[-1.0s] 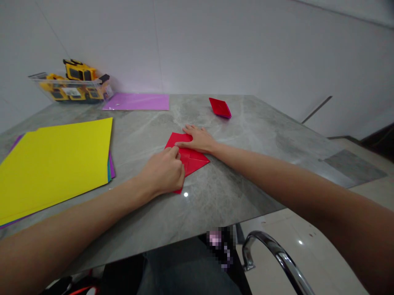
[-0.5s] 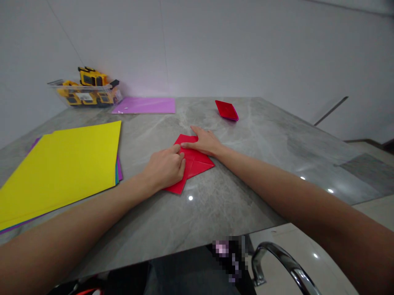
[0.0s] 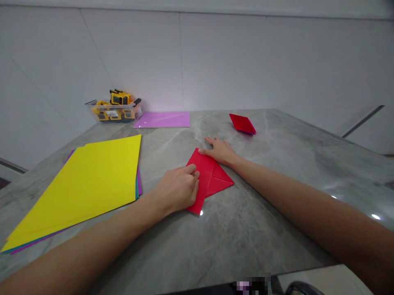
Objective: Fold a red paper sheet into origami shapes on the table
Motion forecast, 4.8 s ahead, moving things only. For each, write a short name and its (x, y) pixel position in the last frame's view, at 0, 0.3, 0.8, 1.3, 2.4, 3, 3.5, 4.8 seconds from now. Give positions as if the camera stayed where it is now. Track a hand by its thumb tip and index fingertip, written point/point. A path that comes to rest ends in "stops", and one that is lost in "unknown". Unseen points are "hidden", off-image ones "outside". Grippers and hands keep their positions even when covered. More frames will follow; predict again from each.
partly folded red paper sheet: (205, 178) (203, 179) (203, 181) (204, 186) (206, 185) (188, 180) (184, 181) (175, 163)
left hand: (200, 179)/(194, 186) (196, 188)/(188, 197) (191, 195)/(183, 206) (194, 199)/(189, 204) (196, 214)/(206, 171) (175, 173)/(179, 166) (154, 178)/(163, 177) (172, 149)/(167, 143)
right hand: (199, 150)/(205, 138) (199, 152)/(205, 138) (198, 152)/(204, 139) (184, 164)/(184, 152) (201, 152)/(201, 150) (199, 175)/(200, 169) (198, 177)/(199, 169) (182, 165)/(181, 147)

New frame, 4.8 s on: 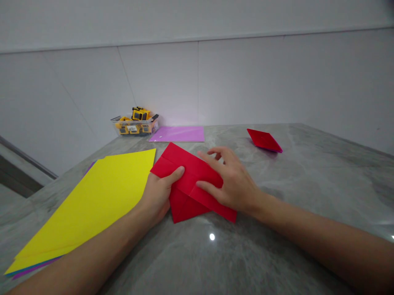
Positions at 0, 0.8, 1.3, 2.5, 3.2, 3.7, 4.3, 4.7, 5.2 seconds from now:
partly folded red paper sheet: (190, 184) (191, 192) (186, 183) (210, 205) stops
left hand: (187, 168)/(182, 161) (194, 178)/(191, 168) (180, 163)/(176, 159) (208, 215)/(211, 187) (209, 213)/(210, 187) (209, 213)/(210, 188) (211, 214)/(211, 188) (218, 228)/(211, 186) (216, 233)/(209, 186)
right hand: (198, 187)/(197, 166) (204, 206)/(200, 202) (210, 205)/(217, 210) (214, 190)/(218, 195) (210, 182)/(213, 183) (209, 174)/(211, 175) (212, 163)/(213, 167) (217, 206)/(222, 206) (217, 227)/(221, 225)

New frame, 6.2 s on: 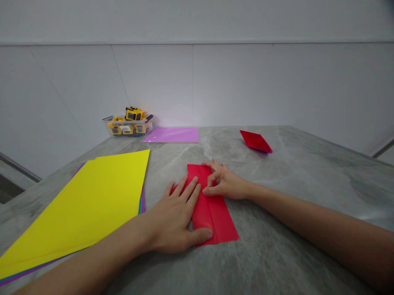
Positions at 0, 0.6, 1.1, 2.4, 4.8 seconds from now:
partly folded red paper sheet: (204, 203) (204, 204) (205, 204) (207, 208) (211, 178)
right hand: (204, 194)/(209, 194) (201, 184)/(204, 183) (198, 168)/(200, 168) (207, 200)/(219, 204) (202, 240)/(209, 242)

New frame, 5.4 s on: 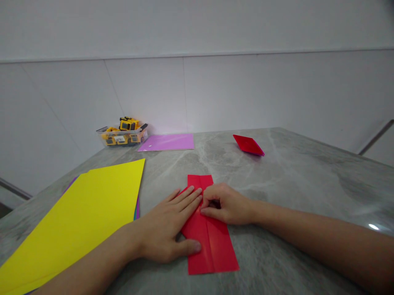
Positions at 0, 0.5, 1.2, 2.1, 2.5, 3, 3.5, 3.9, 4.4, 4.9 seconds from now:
partly folded red paper sheet: (206, 223) (201, 223) (199, 228) (203, 225) (204, 224) (205, 221) (206, 221) (206, 221) (203, 225) (203, 228)
left hand: (200, 251)/(205, 198) (203, 251)/(205, 198) (199, 263)/(211, 203) (198, 262)/(209, 202) (199, 262)/(209, 201) (199, 261)/(206, 200) (199, 259)/(206, 199) (198, 260)/(206, 199) (193, 263)/(208, 204) (192, 261)/(207, 209)
right hand: (206, 212)/(212, 216) (206, 229)/(214, 233) (204, 257)/(216, 257) (204, 213)/(212, 216) (205, 203)/(215, 205) (203, 190)/(212, 193) (202, 181)/(210, 184) (202, 175)/(208, 179) (202, 196)/(195, 182) (204, 206)/(190, 185)

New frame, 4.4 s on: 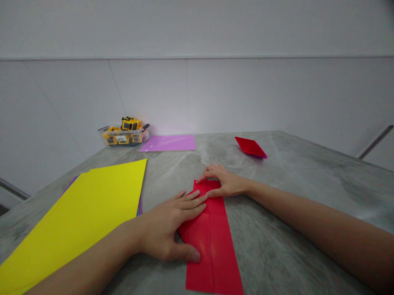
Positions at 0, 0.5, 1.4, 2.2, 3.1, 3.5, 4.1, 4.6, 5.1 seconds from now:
partly folded red paper sheet: (207, 227) (207, 230) (207, 229) (202, 213) (199, 215) (201, 213) (201, 213) (201, 213) (198, 214)
left hand: (199, 266)/(213, 205) (197, 264)/(211, 211) (198, 264)/(212, 211) (199, 232)/(200, 193) (195, 236)/(199, 193) stops
right hand: (206, 197)/(198, 183) (207, 208)/(193, 186) (207, 182)/(200, 184) (205, 190)/(203, 190) (203, 216)/(203, 215) (199, 201)/(200, 202) (200, 198)/(200, 199) (202, 199)/(204, 200) (206, 218)/(212, 218)

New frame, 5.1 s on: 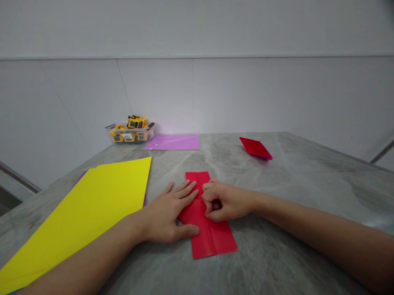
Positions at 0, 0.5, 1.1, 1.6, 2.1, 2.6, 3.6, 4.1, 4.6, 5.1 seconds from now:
partly folded red paper sheet: (202, 212) (198, 214) (195, 210) (201, 195) (197, 201) (200, 205) (203, 189) (193, 184) (194, 169) (192, 160)
left hand: (199, 235)/(202, 191) (199, 236)/(203, 192) (197, 230)/(200, 190) (178, 192)/(181, 192) (182, 195)/(184, 185) (200, 230)/(193, 185) (200, 220)/(194, 183) (190, 188)/(182, 173) (178, 172)/(154, 158) (167, 165)/(162, 162)
right hand: (210, 216)/(216, 217) (215, 234)/(219, 233) (212, 273)/(218, 258) (211, 176)/(207, 165) (223, 168)/(216, 158) (221, 173)/(207, 163) (222, 174)/(215, 161) (208, 195)/(190, 178) (204, 185)/(195, 182) (212, 167)/(208, 162)

